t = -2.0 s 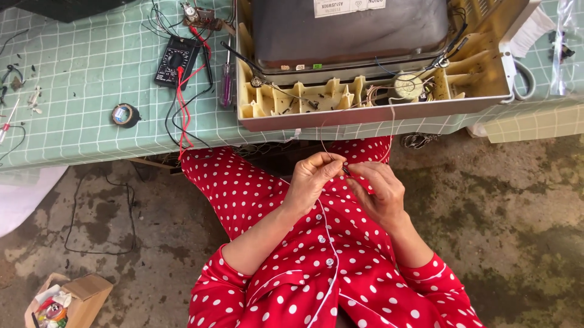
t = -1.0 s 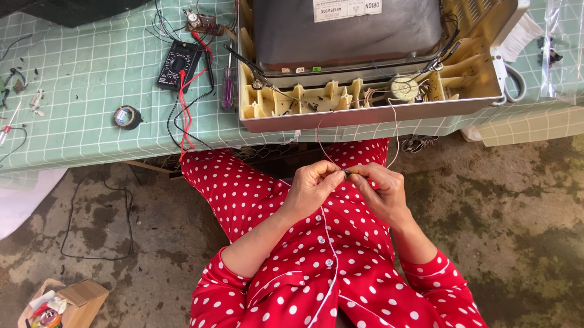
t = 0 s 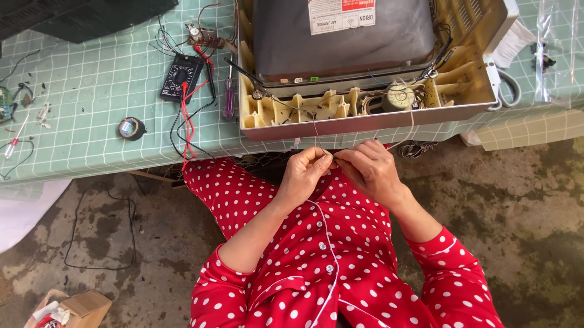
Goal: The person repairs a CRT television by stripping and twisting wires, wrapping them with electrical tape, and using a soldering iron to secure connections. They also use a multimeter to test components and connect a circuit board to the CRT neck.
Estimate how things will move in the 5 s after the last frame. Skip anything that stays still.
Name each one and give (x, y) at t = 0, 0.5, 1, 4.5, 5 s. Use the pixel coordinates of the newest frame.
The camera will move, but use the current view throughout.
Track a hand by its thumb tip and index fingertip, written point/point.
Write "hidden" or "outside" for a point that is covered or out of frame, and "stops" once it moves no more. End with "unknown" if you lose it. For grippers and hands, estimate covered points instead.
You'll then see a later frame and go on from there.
white wire with black sleeve: (411, 129) (410, 138) (415, 141) (380, 116) (380, 116)
thin reddish-brown wire: (317, 132) (316, 133) (331, 142) hidden hidden
left hand: (330, 158)/(334, 161) (331, 158)/(333, 161) (334, 163)/(335, 163) (168, 120)/(153, 108) (216, 115)/(214, 104)
right hand: (339, 158)/(338, 156) (338, 163)/(336, 158) (339, 164)/(341, 162) (449, 80)/(444, 73) (477, 113)/(476, 105)

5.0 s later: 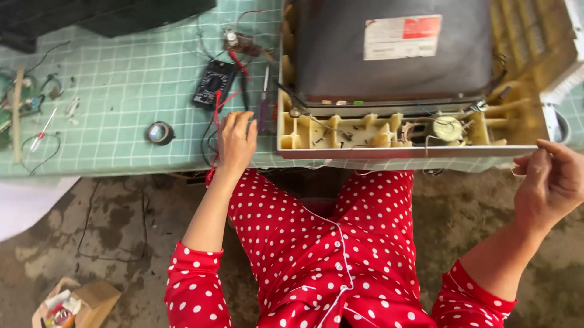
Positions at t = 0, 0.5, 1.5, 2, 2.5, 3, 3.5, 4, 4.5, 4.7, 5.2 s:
orange lighter: hidden hidden (279, 105) (394, 205) (419, 209) (397, 205) (404, 215) (421, 214) (437, 224) (421, 248) (428, 211)
purple-handled screwdriver: (263, 108) (271, 86) (270, 91) (265, 104) stops
white wire with black sleeve: (426, 150) (426, 150) (426, 150) (426, 150) (426, 150) (452, 177) (447, 181) (484, 188) (472, 207) (455, 216) (486, 198)
thin reddish-brown wire: hidden hidden hidden hidden hidden (357, 161) (364, 161) (371, 151) (386, 150) stops
left hand: (254, 124)/(252, 113) (258, 117)/(258, 98) (262, 127)/(261, 108) (378, 222)/(377, 208) (359, 164)/(365, 157) (373, 190)/(377, 186) (379, 198)/(380, 196) (390, 198)/(386, 195) (387, 166)/(387, 167) (382, 160)/(382, 160) (388, 161)/(388, 163)
right hand: (544, 152)/(545, 144) (539, 169)/(539, 165) (529, 174)/(529, 170) (395, 212)/(385, 180) (396, 205)/(399, 192) (376, 202)/(377, 193) (385, 211)/(384, 202) (405, 209)/(404, 203) (418, 218)/(423, 217) (399, 251)/(396, 222) (410, 213)/(401, 199)

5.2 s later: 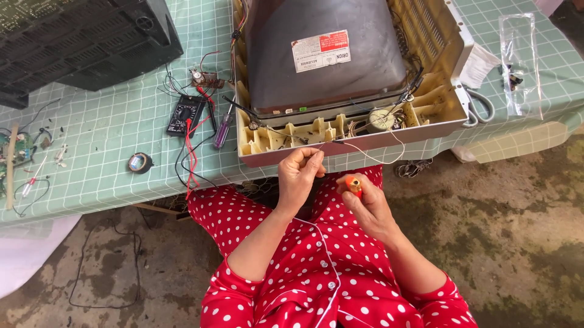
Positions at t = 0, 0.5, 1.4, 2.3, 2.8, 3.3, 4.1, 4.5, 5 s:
orange lighter: (354, 187) (358, 167) (387, 139) (385, 145) (386, 145) (383, 145) (382, 144) (383, 147) (374, 159)
white wire with black sleeve: (385, 163) (393, 159) (427, 141) (426, 150) (425, 149) (424, 148) (423, 148) (423, 148) (360, 113)
thin reddish-brown wire: (321, 145) (329, 140) (365, 136) (369, 135) (368, 134) (367, 135) (367, 134) (367, 133) (332, 109)
left hand: (321, 154)/(323, 157) (328, 149)/(330, 152) (363, 127)/(363, 129) (367, 132)/(368, 134) (365, 130)/(366, 132) (363, 131)/(364, 132) (361, 131)/(362, 132) (360, 130)/(361, 131) (321, 120)/(323, 119)
right hand: (345, 194)/(337, 185) (341, 175)/(347, 171) (386, 143)/(371, 139) (396, 126)/(380, 154) (401, 124)/(376, 151) (395, 125)/(376, 150) (393, 127)/(376, 149) (402, 126)/(374, 150) (357, 164)/(359, 153)

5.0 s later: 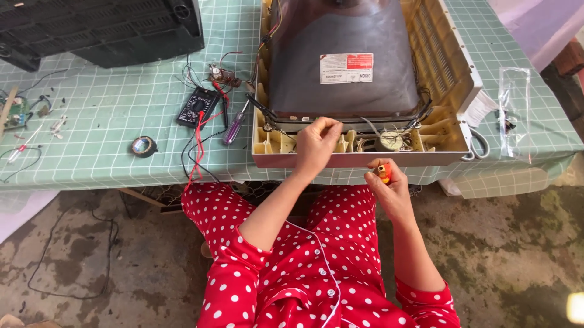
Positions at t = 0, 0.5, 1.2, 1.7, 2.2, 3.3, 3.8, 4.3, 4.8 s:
orange lighter: (383, 172) (335, 188) (312, 187) (246, 157) (231, 108) (241, 103) stops
white wire with black sleeve: (372, 128) (337, 177) (357, 168) stops
thin reddish-brown wire: (347, 119) (308, 142) (347, 104) (347, 104) (347, 104) hidden hidden hidden hidden
left hand: (339, 128)/(341, 128) (306, 146)/(304, 141) (307, 214)/(307, 202) (252, 173)/(254, 176) (231, 120)/(227, 121) (237, 130)/(229, 118) (239, 129)/(232, 118) (236, 131)/(233, 123) (238, 132)/(236, 123)
right hand: (366, 175)/(369, 165) (323, 199)/(323, 194) (296, 192)/(289, 186) (293, 184)/(282, 170) (333, 172)/(335, 158) (372, 121)/(370, 121) (371, 121)/(368, 123) stops

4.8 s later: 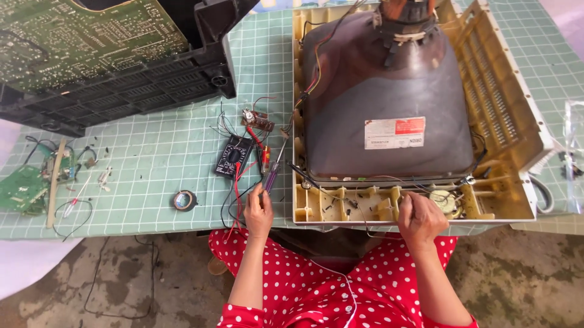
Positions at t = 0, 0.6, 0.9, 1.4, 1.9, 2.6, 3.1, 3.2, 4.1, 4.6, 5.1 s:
small circuit board with white socket and wires: (257, 120) (257, 120) (257, 120) (257, 120) (257, 120) (257, 120) (257, 120) (257, 120) (279, 105) (306, 98) (336, 117)
left hand: (265, 192)/(262, 184) (274, 188)/(269, 179) (294, 176)/(283, 161) (286, 177)/(278, 165) (277, 178)/(269, 165) (213, 101)/(190, 79) (224, 91)/(204, 74) (238, 86)/(224, 71) (267, 98)/(265, 95) (280, 85)/(285, 83) (312, 93)/(318, 91)
right hand: (409, 194)/(404, 195) (413, 199)/(407, 195) (398, 197)/(396, 199) (462, 185)/(462, 180) (453, 181)/(457, 169) (293, 226)/(295, 253) (302, 227)/(304, 254) (305, 234)/(307, 256) (335, 222)/(332, 243) (360, 166)/(354, 160) (350, 127)/(342, 124)

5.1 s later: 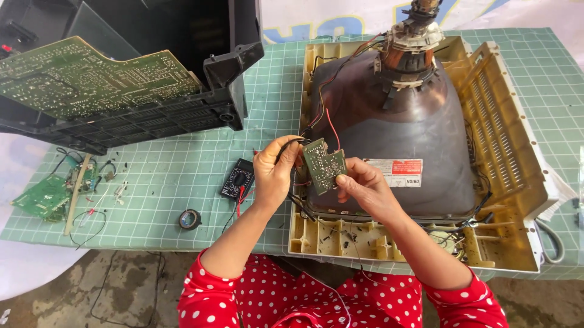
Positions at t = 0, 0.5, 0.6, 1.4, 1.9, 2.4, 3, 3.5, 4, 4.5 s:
small circuit board with white socket and wires: (324, 166) (349, 156) (355, 160) (372, 121) (390, 67) outside outside outside outside outside
left hand: (297, 144)/(304, 142) (338, 169)/(341, 117) (348, 170)/(357, 133) (362, 133)/(365, 111) (370, 78)/(377, 57) outside outside outside outside outside
right hand: (339, 177)/(332, 172) (373, 154)/(360, 164) (376, 152)/(362, 162) (366, 172)/(363, 184) (387, 153)/(384, 149) (378, 163)/(376, 155) (377, 162)/(376, 158) (373, 165)/(371, 160) stops

